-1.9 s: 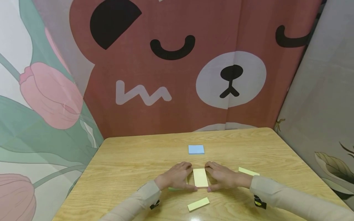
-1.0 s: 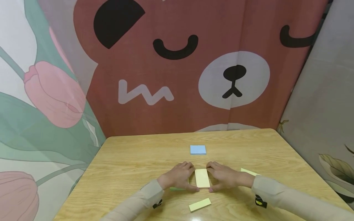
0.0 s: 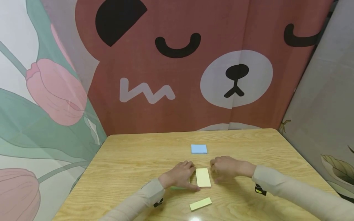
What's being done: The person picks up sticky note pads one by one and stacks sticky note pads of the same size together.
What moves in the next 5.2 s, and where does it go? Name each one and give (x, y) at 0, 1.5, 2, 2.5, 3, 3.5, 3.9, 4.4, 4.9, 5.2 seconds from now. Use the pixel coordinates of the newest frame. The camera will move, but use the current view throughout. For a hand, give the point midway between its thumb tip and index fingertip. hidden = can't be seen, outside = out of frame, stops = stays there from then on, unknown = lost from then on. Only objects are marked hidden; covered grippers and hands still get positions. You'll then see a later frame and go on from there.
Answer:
right hand: (217, 179) (204, 152) stops

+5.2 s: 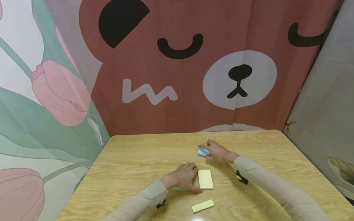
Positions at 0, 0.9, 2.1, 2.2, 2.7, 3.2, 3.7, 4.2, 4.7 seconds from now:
blue sticky note pad: (204, 152) (206, 152) (206, 155) (207, 155) (210, 156) stops
right hand: (204, 152) (205, 152) (206, 154) (206, 154) (208, 154) (209, 152) (210, 149) stops

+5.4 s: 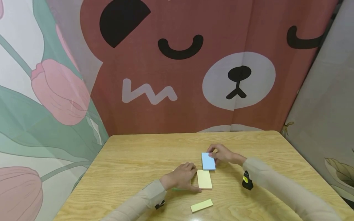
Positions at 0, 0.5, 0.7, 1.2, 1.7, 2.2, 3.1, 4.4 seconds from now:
blue sticky note pad: (209, 161) (207, 165) (206, 167) (204, 171) (205, 174) (205, 176) stops
right hand: (210, 154) (208, 158) (208, 159) (206, 164) (205, 166) (205, 169) stops

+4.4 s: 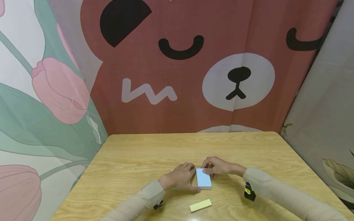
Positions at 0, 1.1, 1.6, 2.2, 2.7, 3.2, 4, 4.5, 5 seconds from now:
left hand: (200, 180) (199, 178) (199, 177) (202, 186) (204, 192) (204, 201) (200, 208) stops
right hand: (204, 171) (206, 169) (211, 169) (220, 169) (226, 170) (233, 170) (241, 174) stops

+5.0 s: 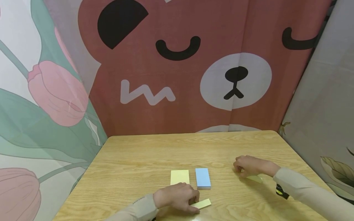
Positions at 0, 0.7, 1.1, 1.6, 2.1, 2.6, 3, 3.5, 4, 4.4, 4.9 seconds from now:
narrow yellow sticky note pad: (253, 178) (249, 179) (246, 180) (241, 182) (234, 183) (228, 182) (224, 181) (222, 180) stops
right hand: (241, 174) (239, 174) (235, 175) (233, 176) (229, 175) (224, 174) (220, 173) (217, 174) (220, 178) stops

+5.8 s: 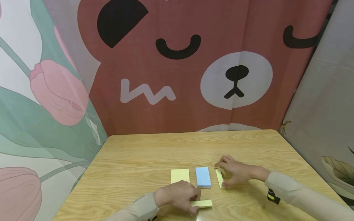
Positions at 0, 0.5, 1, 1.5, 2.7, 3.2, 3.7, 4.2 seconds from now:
narrow yellow sticky note pad: (201, 203) (202, 203) (202, 201) (205, 197) (204, 188) (205, 187) (211, 189) (216, 189)
left hand: (198, 207) (199, 205) (201, 203) (202, 199) (205, 194) (205, 193) (205, 197) (206, 199)
right hand: (220, 176) (219, 177) (219, 180) (217, 190) (214, 187) (212, 182) (212, 180) (215, 180)

